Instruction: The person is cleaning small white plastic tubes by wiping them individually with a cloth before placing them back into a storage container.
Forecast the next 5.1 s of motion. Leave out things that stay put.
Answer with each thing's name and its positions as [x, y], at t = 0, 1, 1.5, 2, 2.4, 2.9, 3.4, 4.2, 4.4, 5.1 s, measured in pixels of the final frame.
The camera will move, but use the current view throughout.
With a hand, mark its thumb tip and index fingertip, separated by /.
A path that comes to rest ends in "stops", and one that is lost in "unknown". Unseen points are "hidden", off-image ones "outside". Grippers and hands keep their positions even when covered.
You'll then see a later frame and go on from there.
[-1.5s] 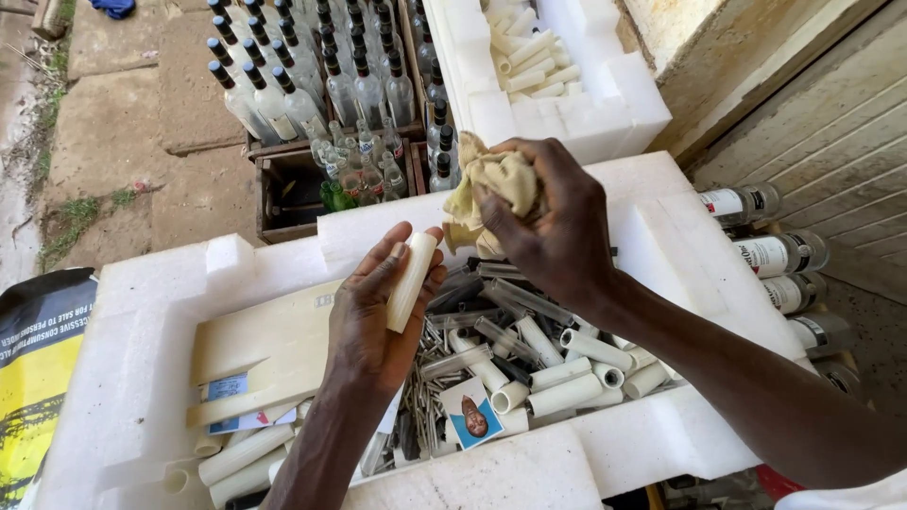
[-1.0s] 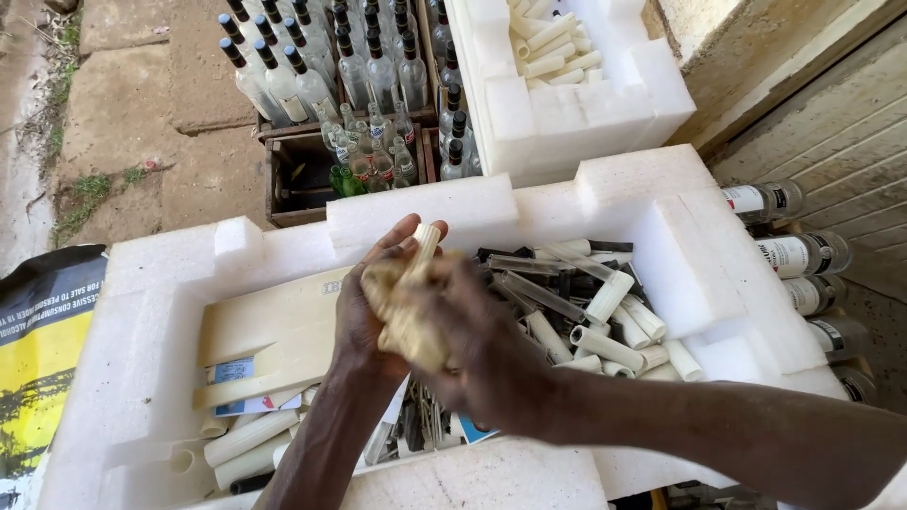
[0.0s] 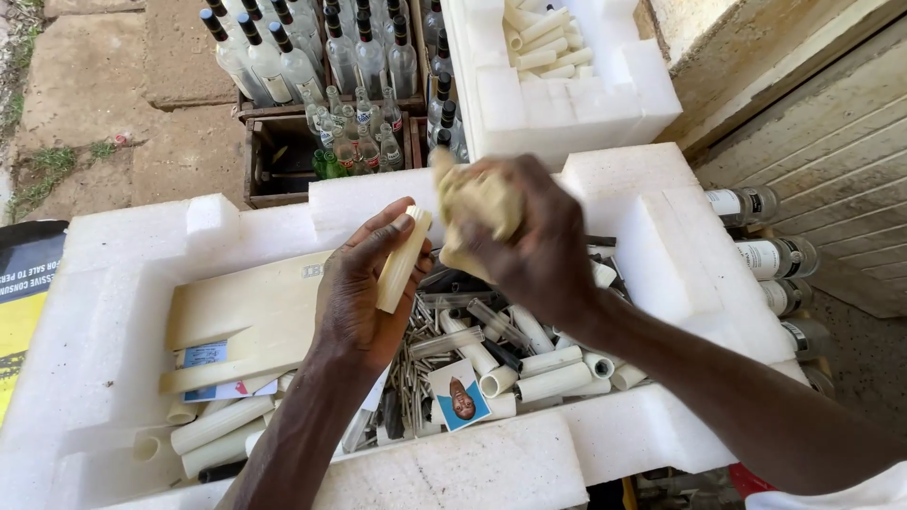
beige cloth: [476, 210] [493, 196] [441, 248] [502, 192] [394, 312] [417, 265] [397, 291] [475, 193] [400, 300] [456, 224]
ribbed white plastic tube: [402, 259] [406, 266] [405, 278] [409, 276] [400, 261] [394, 278] [402, 241] [402, 264] [402, 244] [402, 266]
left hand: [407, 228]/[413, 204] [411, 231]/[419, 209] [407, 238]/[422, 220] [402, 233]/[432, 216] [390, 233]/[414, 217] [391, 234]/[411, 215] [385, 228]/[411, 212] [392, 224]/[416, 206] [385, 225]/[409, 208] [392, 227]/[412, 212]
right hand: [452, 223]/[465, 198] [481, 201]/[482, 166] [435, 281]/[424, 229] [491, 183]/[493, 153] [406, 328]/[389, 287] [417, 294]/[399, 245] [397, 327]/[396, 274] [473, 211]/[474, 167] [407, 321]/[388, 278] [439, 245]/[446, 202]

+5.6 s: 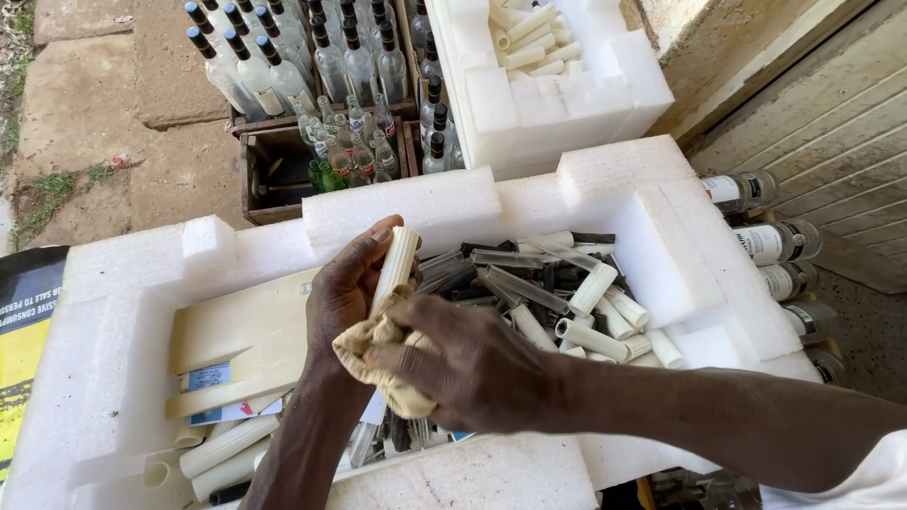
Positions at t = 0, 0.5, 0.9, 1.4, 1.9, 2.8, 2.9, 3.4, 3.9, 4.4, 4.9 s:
beige cloth: [383, 358] [407, 277] [438, 268] [396, 318] [392, 312] [412, 283] [384, 363] [388, 360] [410, 297] [473, 210] [447, 263]
ribbed white plastic tube: [394, 273] [384, 285] [396, 281] [394, 254] [399, 257] [396, 279] [386, 273] [386, 275] [388, 282] [398, 275] [402, 283]
left hand: [386, 256]/[398, 222] [379, 243]/[399, 224] [386, 232]/[412, 219] [381, 237]/[395, 221] [389, 251]/[402, 221] [382, 235]/[407, 226] [375, 233]/[402, 223] [378, 232]/[399, 220] [387, 239]/[405, 224] [388, 234]/[408, 219] [394, 234]/[407, 220]
right hand: [383, 364]/[371, 344] [394, 316]/[388, 267] [420, 295]/[437, 206] [403, 331]/[389, 279] [398, 319]/[390, 282] [413, 313]/[401, 267] [389, 365]/[379, 330] [380, 365]/[383, 328] [405, 318]/[388, 278] [475, 205]/[473, 171] [426, 277]/[416, 236]

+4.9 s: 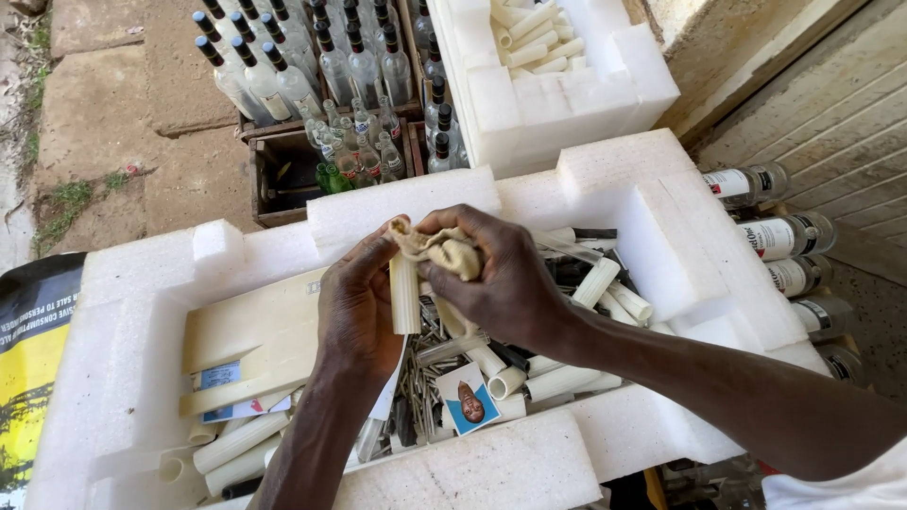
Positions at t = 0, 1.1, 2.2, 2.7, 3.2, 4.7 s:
beige cloth: [446, 264] [399, 344] [476, 271] [504, 239] outside [519, 288]
ribbed white plastic tube: [404, 283] [397, 269] [403, 286] [422, 233] outside hidden
short ribbed white plastic tube: [595, 282] [595, 282] [595, 282] [595, 282] [595, 282] [458, 272]
left hand: [395, 235]/[408, 222] [390, 232]/[407, 228] [403, 234]/[412, 226] [394, 229]/[413, 229] [422, 245]/[435, 238] [447, 244]/[475, 219]
right hand: [426, 278]/[415, 237] [407, 342]/[385, 313] [439, 269]/[428, 244] [467, 221]/[464, 220] outside [473, 275]/[461, 261]

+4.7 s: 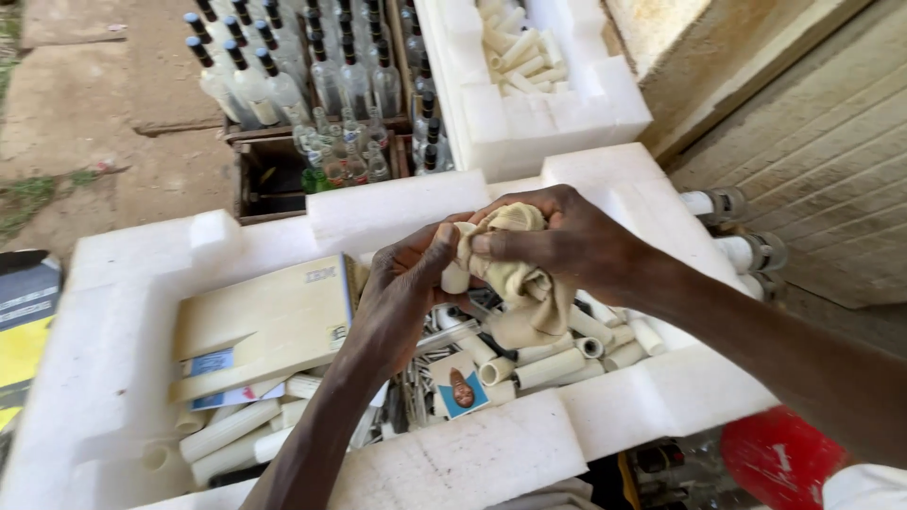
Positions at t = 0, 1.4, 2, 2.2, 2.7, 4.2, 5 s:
beige cloth: [520, 269] [392, 254] [412, 259] [422, 220] [459, 210] [401, 260] [398, 291]
short ribbed white plastic tube: [458, 261] [393, 235] [400, 242] [395, 270] [398, 270] [387, 282] [404, 247]
left hand: [455, 227]/[477, 210] [359, 223]/[392, 219] [349, 215]/[401, 206] [344, 217]/[397, 208] [398, 236]/[405, 214] [385, 228]/[399, 232] [377, 228]/[400, 221]
right hand: [479, 255]/[466, 245] [388, 286]/[376, 249] [398, 272]/[394, 239] [404, 240]/[405, 208] [443, 216]/[454, 182] [399, 285]/[398, 244] [391, 330]/[381, 263]

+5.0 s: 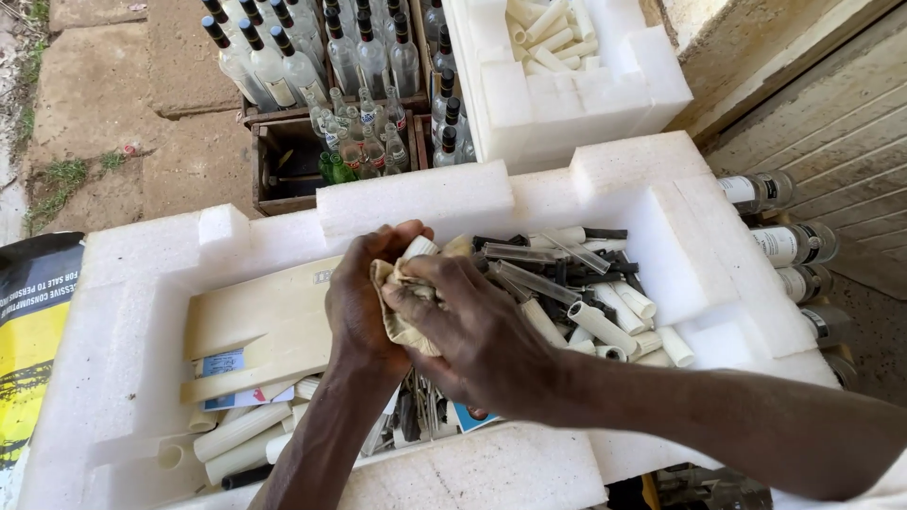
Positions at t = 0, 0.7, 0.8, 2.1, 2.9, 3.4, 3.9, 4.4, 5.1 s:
beige cloth: [410, 303] [500, 177] [480, 203] [467, 213] [442, 272] [489, 224] [455, 245] [429, 260] [411, 302]
short ribbed white plastic tube: [417, 254] [406, 274] [407, 269] [405, 277] [411, 262] [412, 264] [407, 270] [401, 274] [417, 265]
left hand: [388, 232]/[413, 224] [345, 225]/[400, 210] [347, 222]/[401, 207] [321, 220]/[376, 199] [396, 228]/[399, 197] [359, 219]/[388, 193] [347, 222]/[385, 196] [351, 226]/[392, 200] [358, 227]/[398, 204]
right hand: [403, 341]/[391, 276] [492, 198]/[488, 146] [471, 227]/[474, 197] [447, 227]/[440, 192] [428, 298]/[417, 244] [475, 229]/[468, 185] [444, 265]/[433, 219] [418, 275]/[403, 235] [402, 311]/[389, 279]

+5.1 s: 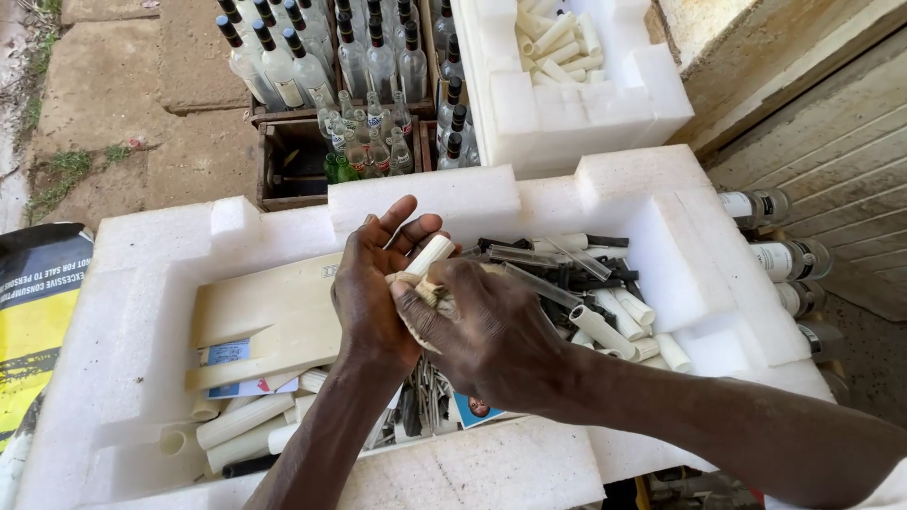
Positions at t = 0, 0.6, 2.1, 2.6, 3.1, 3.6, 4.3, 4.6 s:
beige cloth: [424, 295] [488, 247] [506, 245] [468, 259] [440, 275] [475, 257] [443, 290] [468, 259]
short ribbed white plastic tube: [428, 261] [426, 267] [411, 269] [431, 249] [428, 240] [427, 256] [430, 245] [424, 267]
left hand: [373, 221]/[412, 201] [422, 247]/[418, 207] [361, 222]/[393, 209] [427, 217]/[453, 195] [412, 218]/[447, 211] [417, 210]/[448, 200] [425, 212]/[450, 214] [432, 216]/[443, 223]
right hand: [414, 303]/[404, 271] [472, 250]/[464, 209] [495, 225]/[484, 199] [446, 266]/[446, 241] [428, 284]/[420, 260] [445, 253]/[444, 223] [429, 290]/[422, 271] [448, 260]/[445, 242]

